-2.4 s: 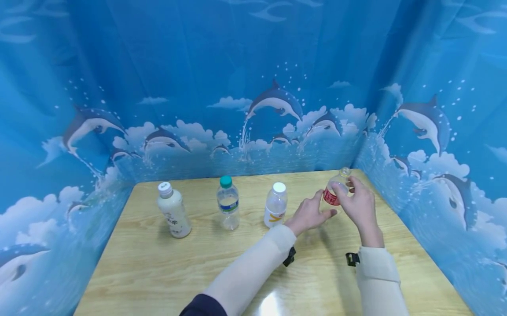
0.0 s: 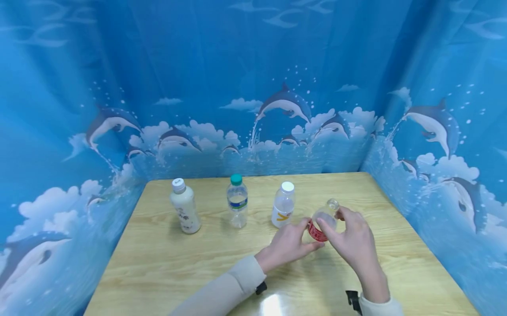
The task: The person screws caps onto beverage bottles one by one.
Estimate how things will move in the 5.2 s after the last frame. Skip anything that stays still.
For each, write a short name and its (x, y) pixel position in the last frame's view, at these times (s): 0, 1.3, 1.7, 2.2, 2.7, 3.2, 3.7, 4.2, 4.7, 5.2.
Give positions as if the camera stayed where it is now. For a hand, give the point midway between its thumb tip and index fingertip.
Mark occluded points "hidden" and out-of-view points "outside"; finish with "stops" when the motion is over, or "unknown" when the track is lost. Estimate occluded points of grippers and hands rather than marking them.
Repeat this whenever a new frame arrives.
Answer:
clear plastic bottle with red label: (320, 226) (291, 245) stops
gold bottle cap: hidden (367, 273) (367, 273) (367, 273) hidden hidden hidden (368, 258) (359, 250) (352, 242)
left hand: (317, 232) (289, 252) stops
right hand: (325, 217) (296, 235) (339, 237) (369, 257) (369, 264) (366, 267) (367, 269) (361, 256) (352, 249) (346, 240)

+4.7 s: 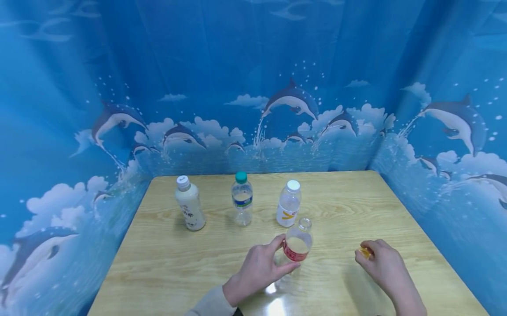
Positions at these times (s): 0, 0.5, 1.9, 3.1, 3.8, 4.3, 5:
gold bottle cap: (366, 252) (359, 243) (333, 218) (314, 216) (308, 220) stops
right hand: (359, 250) (352, 241) (327, 218) (309, 217) (304, 222) stops

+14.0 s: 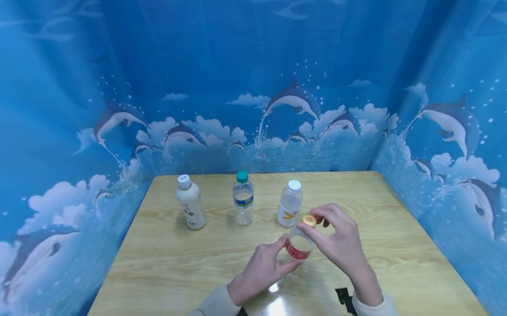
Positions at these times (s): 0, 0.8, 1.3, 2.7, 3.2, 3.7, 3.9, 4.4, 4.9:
clear plastic bottle with red label: (299, 245) (299, 245) (299, 245) (299, 244) (307, 240) (310, 237) (312, 236) (322, 228) (332, 219)
gold bottle cap: (309, 220) (309, 221) (309, 221) (310, 219) (318, 215) (322, 212) (324, 212) (335, 205) (345, 196)
left hand: (297, 248) (297, 248) (297, 249) (297, 249) (302, 243) (307, 241) (310, 240) (320, 232) (328, 224)
right hand: (303, 223) (302, 223) (306, 221) (306, 222) (314, 218) (319, 215) (321, 213) (332, 206) (343, 196)

